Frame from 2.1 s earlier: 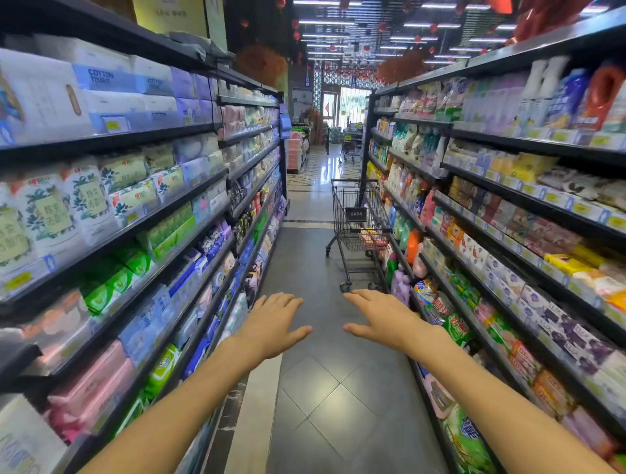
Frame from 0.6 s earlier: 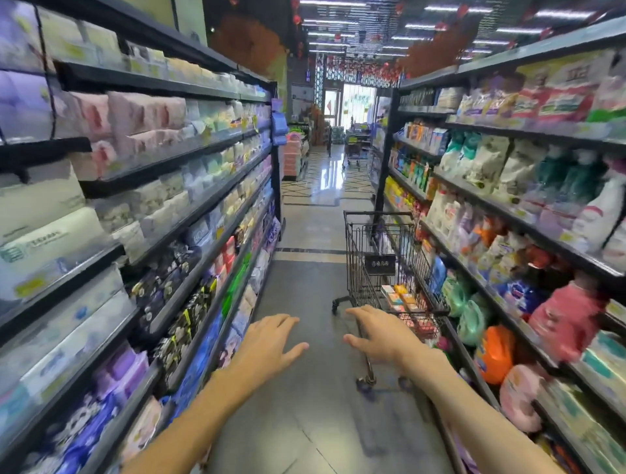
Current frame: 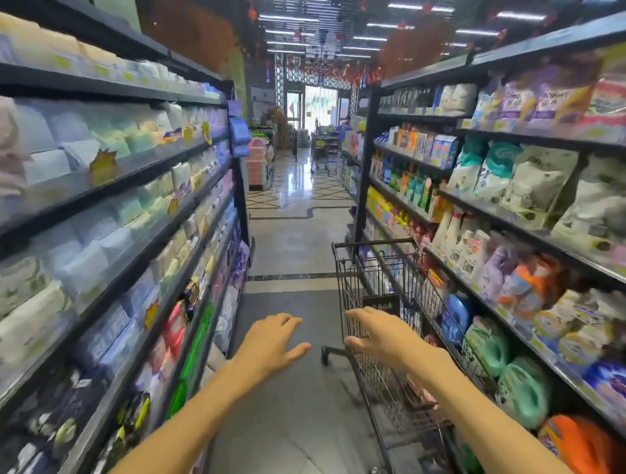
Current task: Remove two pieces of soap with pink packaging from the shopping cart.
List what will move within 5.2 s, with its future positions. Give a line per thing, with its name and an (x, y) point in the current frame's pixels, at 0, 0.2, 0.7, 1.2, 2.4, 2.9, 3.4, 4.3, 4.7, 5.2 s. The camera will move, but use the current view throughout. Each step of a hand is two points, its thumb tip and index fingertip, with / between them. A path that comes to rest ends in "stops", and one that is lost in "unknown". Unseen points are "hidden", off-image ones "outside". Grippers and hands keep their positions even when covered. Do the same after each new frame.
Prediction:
pink soap box with white pattern: hidden (423, 370) (423, 370) (423, 370) (423, 370) (412, 366) (414, 359) (411, 358) (432, 334) (509, 321)
pink soap box with yellow-green pattern: hidden (433, 399) (433, 399) (433, 399) (433, 399) (433, 398) (426, 392) (422, 388) (443, 361) (516, 356)
left hand: (312, 343)/(302, 318) (326, 299)/(319, 281) (383, 246)/(383, 237) (438, 266)/(445, 270) (410, 372)/(422, 366) (404, 368)/(410, 366) (404, 361)/(410, 360) (402, 359)/(409, 358) (424, 334)/(432, 335) (492, 317)/(511, 317)
right hand: (345, 338)/(347, 306) (348, 295)/(351, 275) (396, 243)/(400, 237) (458, 271)/(473, 268) (431, 378)/(440, 385) (435, 389)/(447, 413) (435, 394)/(440, 401) (428, 388)/(430, 391) (447, 361)/(446, 369) (508, 358)/(523, 371)

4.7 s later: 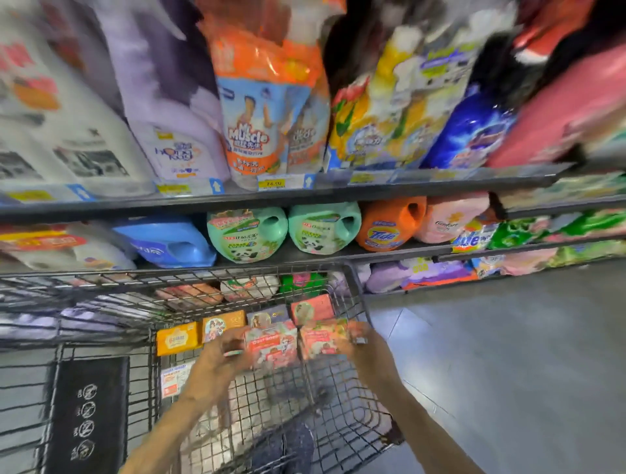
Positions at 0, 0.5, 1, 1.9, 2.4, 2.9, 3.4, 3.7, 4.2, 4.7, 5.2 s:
pink soap box with white pattern: (271, 345) outside hidden outside outside outside outside outside outside outside outside
pink soap box with yellow-green pattern: (324, 338) outside outside outside outside outside outside outside outside outside outside
left hand: (260, 358)/(258, 338) (523, 279)/(514, 224) outside outside outside outside outside outside outside outside outside
right hand: (336, 336)/(344, 342) outside unknown

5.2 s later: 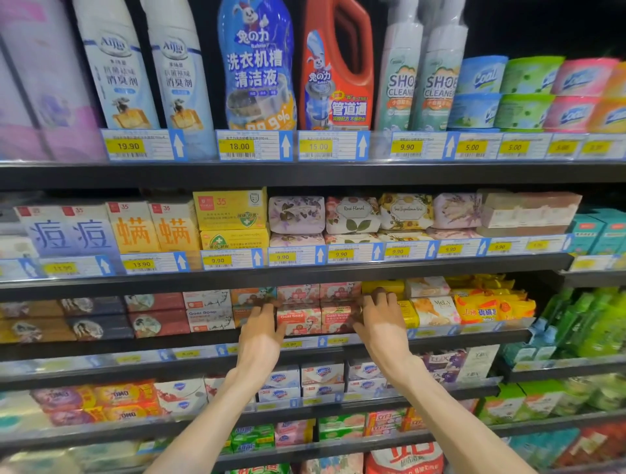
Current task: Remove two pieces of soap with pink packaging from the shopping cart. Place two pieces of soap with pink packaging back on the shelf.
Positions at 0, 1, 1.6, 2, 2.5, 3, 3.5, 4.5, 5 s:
left hand: (285, 319)/(277, 309) outside unknown
right hand: (354, 332)/(368, 316) outside unknown

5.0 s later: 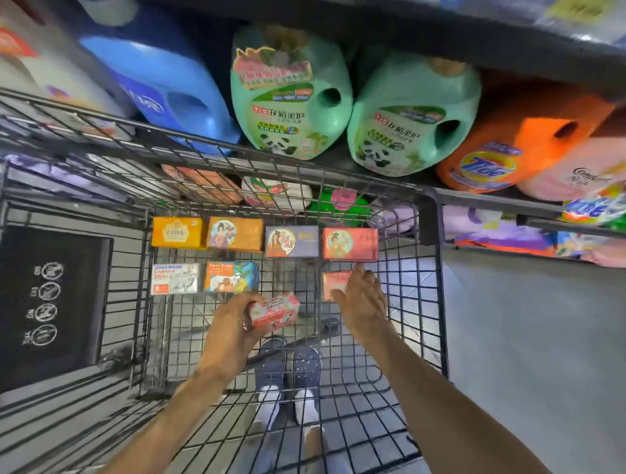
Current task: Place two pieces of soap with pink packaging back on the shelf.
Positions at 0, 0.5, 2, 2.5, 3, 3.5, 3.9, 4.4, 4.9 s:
left hand: (270, 330)/(266, 303) (263, 326)/(254, 295) unknown
right hand: (336, 288)/(365, 263) (342, 297)/(350, 289) unknown

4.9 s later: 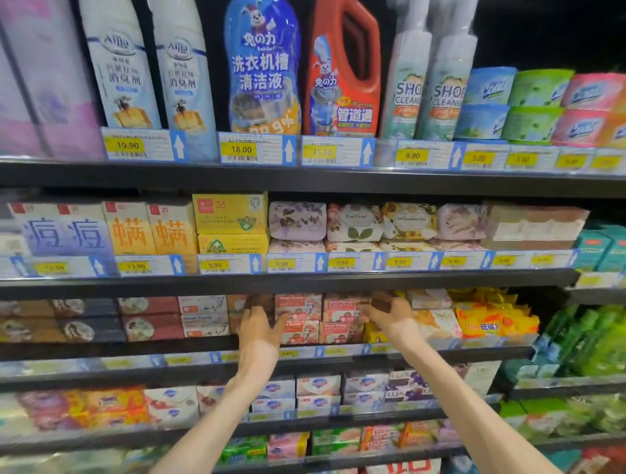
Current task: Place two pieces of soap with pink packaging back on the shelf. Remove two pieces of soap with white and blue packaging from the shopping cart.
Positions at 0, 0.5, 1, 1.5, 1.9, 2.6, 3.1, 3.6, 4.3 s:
left hand: (287, 313)/(271, 318) (285, 313)/(270, 319) (281, 321)/(262, 312) (178, 459)/(166, 432) unknown
right hand: (357, 305)/(365, 299) (357, 307)/(370, 310) (360, 313)/(372, 303) (253, 419)/(242, 390) outside unknown

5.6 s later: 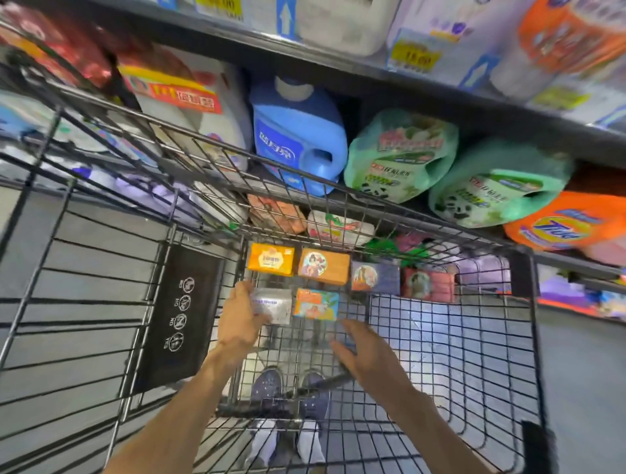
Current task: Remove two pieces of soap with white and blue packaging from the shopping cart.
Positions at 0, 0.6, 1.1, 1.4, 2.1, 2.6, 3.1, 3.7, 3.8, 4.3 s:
white Goat Soap box: (271, 306) (260, 320) (272, 319) (383, 328) hidden hidden hidden hidden hidden outside
blue and orange soap box: (317, 305) (316, 304) (343, 317) (487, 349) hidden hidden hidden hidden hidden hidden
left hand: (268, 322)/(253, 293) (256, 327)/(238, 307) (260, 333)/(252, 304) (355, 348)/(351, 303) unknown
right hand: (331, 340)/(337, 325) (312, 306)/(324, 298) (356, 326)/(363, 308) (528, 395)/(539, 358) unknown

